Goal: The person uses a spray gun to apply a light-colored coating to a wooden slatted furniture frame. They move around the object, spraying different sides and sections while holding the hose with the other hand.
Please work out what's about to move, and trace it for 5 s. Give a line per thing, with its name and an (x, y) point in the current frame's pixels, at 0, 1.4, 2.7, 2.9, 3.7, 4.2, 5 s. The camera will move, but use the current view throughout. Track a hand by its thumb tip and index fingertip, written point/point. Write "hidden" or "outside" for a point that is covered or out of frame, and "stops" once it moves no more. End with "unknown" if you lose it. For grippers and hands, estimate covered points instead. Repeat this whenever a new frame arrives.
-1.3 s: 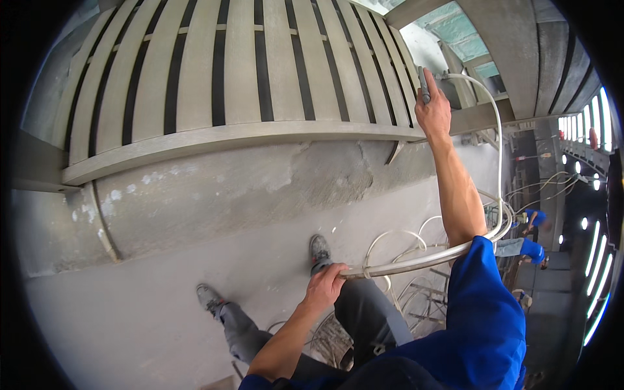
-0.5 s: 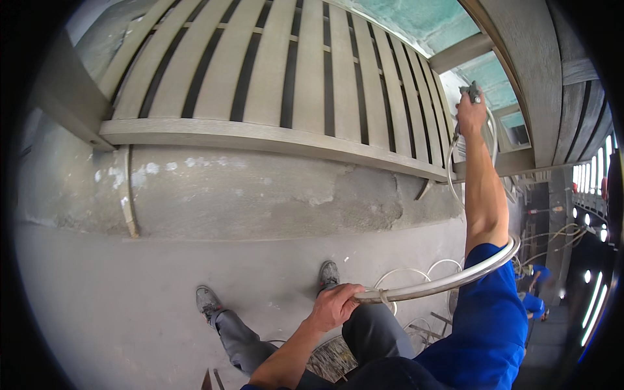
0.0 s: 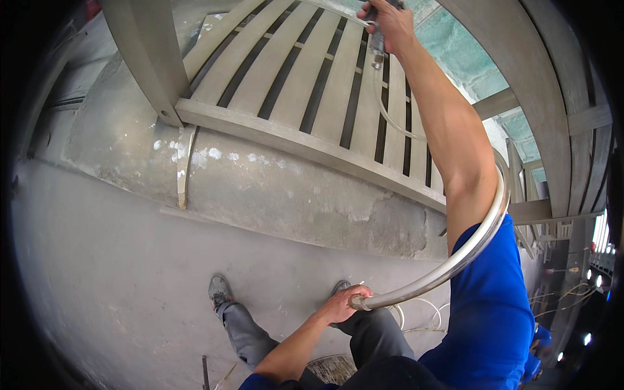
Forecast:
metal spray gun: (376, 24) (419, 57) (536, 206) (503, 176) (526, 226) (385, 152) hidden
white spray hose: (468, 253) (464, 290) (481, 368) (483, 381) outside outside hidden
left hand: (367, 303)/(367, 293) (331, 328)/(339, 324) (329, 358)/(337, 356) (322, 377)/(334, 377) outside outside unknown
right hand: outside/(366, 4) (413, 54)/(409, 61) (528, 207)/(526, 207) (498, 172)/(493, 174) (521, 234)/(524, 219) (366, 165)/(374, 133) unknown

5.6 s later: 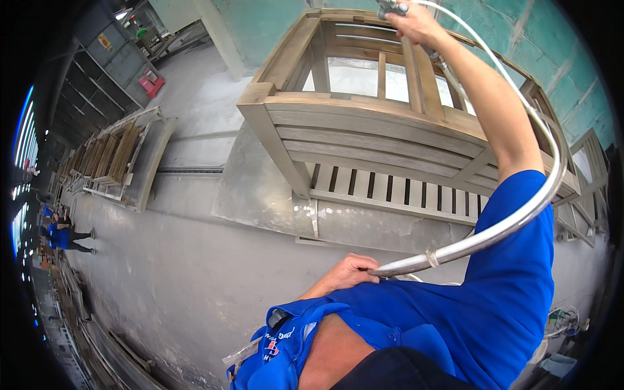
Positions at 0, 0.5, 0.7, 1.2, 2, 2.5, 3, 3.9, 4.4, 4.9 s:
metal spray gun: (394, 10) (392, 64) (385, 36) (356, 21) outside outside outside (380, 14) outside outside
white spray hose: (507, 226) (529, 193) (524, 171) (536, 185) (534, 279) (512, 263) (519, 221) (568, 266) (568, 198) (580, 258)
left hand: (377, 282)/(381, 275) (425, 264)/(428, 258) (436, 260)/(439, 253) (419, 261)/(421, 253) (383, 258)/(388, 252) (375, 267)/(381, 254) (380, 272)/(385, 264) (421, 285)/(429, 278) (403, 288)/(410, 280) (411, 273)/(422, 263)
right hand: (390, 16)/(383, 3) (395, 75)/(370, 57) (389, 47)/(369, 33) (365, 28)/(343, 14) (388, 2)/(392, 6) outside outside (384, 24)/(365, 9) (366, 11)/(375, 16) (447, 2)/outside

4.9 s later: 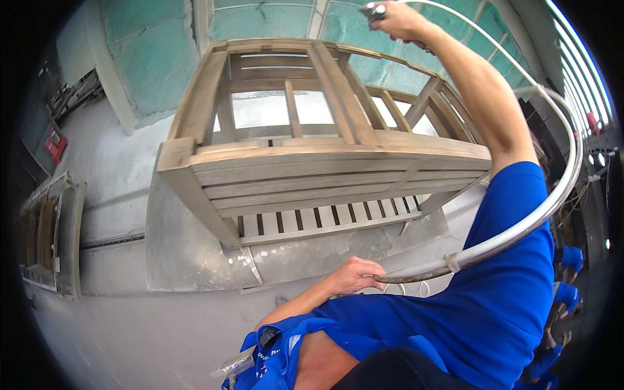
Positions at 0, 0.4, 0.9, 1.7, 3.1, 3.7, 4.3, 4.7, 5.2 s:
metal spray gun: (375, 13) (404, 54) (370, 86) (419, 58) (435, 82) (437, 76) (435, 79) (421, 75) (447, 102)
white spray hose: (531, 222) (537, 205) (493, 185) (508, 198) (522, 217) (526, 195) (553, 153) (537, 151) (546, 146)
left hand: (380, 289)/(386, 277) (410, 270)/(421, 260) (422, 267)/(423, 257) (424, 262)/(426, 254) (429, 264)/(431, 254) (420, 251)/(423, 242) (460, 251)/(466, 240) (451, 242)/(453, 233) (452, 248)/(458, 237)
right hand: (372, 26)/(367, 18) (406, 66)/(407, 70) (371, 93)/(360, 77) (419, 63)/(414, 45) (431, 88)/(424, 76) (433, 80)/(427, 69) (442, 88)/(440, 87) (426, 82)/(415, 73) (455, 104)/(449, 103)

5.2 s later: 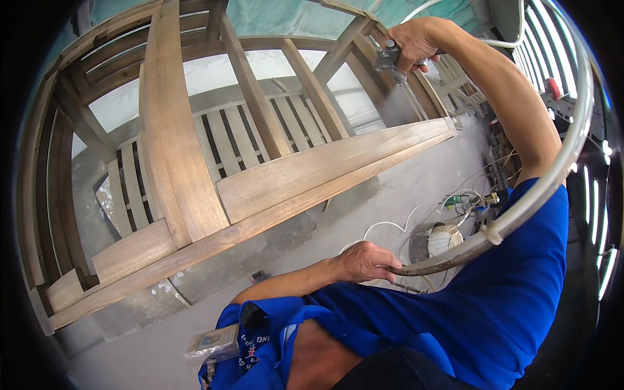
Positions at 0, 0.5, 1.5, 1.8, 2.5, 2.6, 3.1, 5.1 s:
metal spray gun: (390, 58) (415, 43) (473, 44) (440, 28) (395, 24) (382, 16) outside outside
white spray hose: (551, 180) (551, 189) (546, 254) (509, 207) (497, 179) (492, 176) (486, 171) (441, 100)
left hand: (390, 282)/(397, 270) (390, 279)/(397, 268) (400, 265)/(409, 258) (407, 234)/(412, 226) (410, 227)/(417, 219) (404, 227)/(413, 219) (405, 232)/(412, 223) (423, 183)/(420, 177)
right hand: (404, 65)/(392, 61) (430, 48)/(410, 37) (471, 55)/(463, 38) (439, 35)/(434, 20) (394, 34)/(386, 27) (380, 27)/(371, 26) (379, 6)/(372, 3) (351, 7)/outside

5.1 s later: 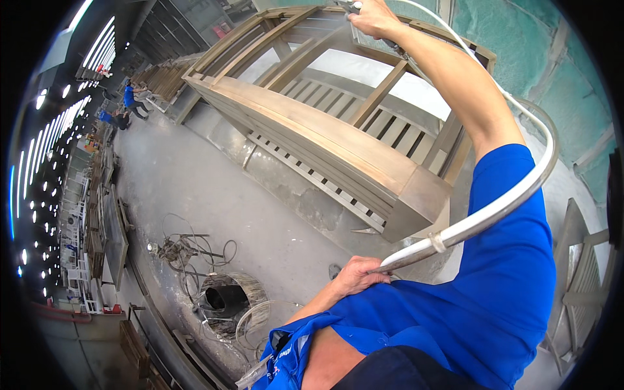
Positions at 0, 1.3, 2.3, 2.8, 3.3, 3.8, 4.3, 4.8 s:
metal spray gun: (352, 8) (483, 40) (514, 321) (437, 7) (233, 104) (135, 130) (140, 114) (195, 142)
white spray hose: (512, 200) (541, 310) outside (240, 386) (119, 304) (102, 249) (113, 216) (171, 230)
left hand: (387, 283)/(390, 271) (393, 288)/(400, 279) (252, 289)/(255, 288) (229, 256)/(232, 250) (201, 235)/(198, 234) (176, 213)/(173, 214) (179, 200)/(176, 200) (183, 197)/(183, 194)
right hand: (349, 16)/(346, 4) (471, 46)/(471, 46) (476, 313)/(526, 261) (440, 17)/outside (228, 126)/(272, 85) (136, 120)/(140, 125) (135, 93)/(140, 95) (196, 148)/(195, 135)

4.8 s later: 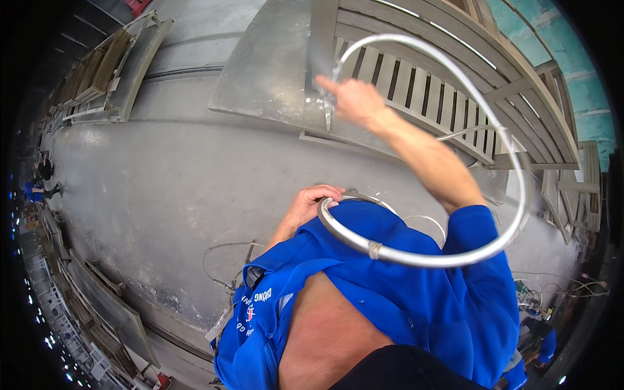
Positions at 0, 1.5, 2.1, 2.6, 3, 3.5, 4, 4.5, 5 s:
metal spray gun: (329, 91) (331, 126) (451, 164) (482, 175) (469, 188) (302, 147) (245, 28) outside outside
white spray hose: (478, 255) (299, 251) (385, 245) (429, 279) (387, 304) (315, 168) (176, 151) (186, 52) (138, 62)
left hand: (338, 206)/(340, 200) (256, 156)/(257, 150) (290, 158)/(296, 153) (333, 174)/(343, 170) (312, 176)/(321, 174) (257, 169)/(260, 162) (205, 107)/(206, 105) (185, 73)/(190, 71) (184, 55)/(186, 56)
right hand: (341, 102)/(318, 79) (323, 128)/(338, 118) (446, 160)/(461, 157) (471, 186)/(483, 167) (460, 192)/(480, 178) (295, 148)/(312, 137) (239, 31)/(259, 12) outside outside

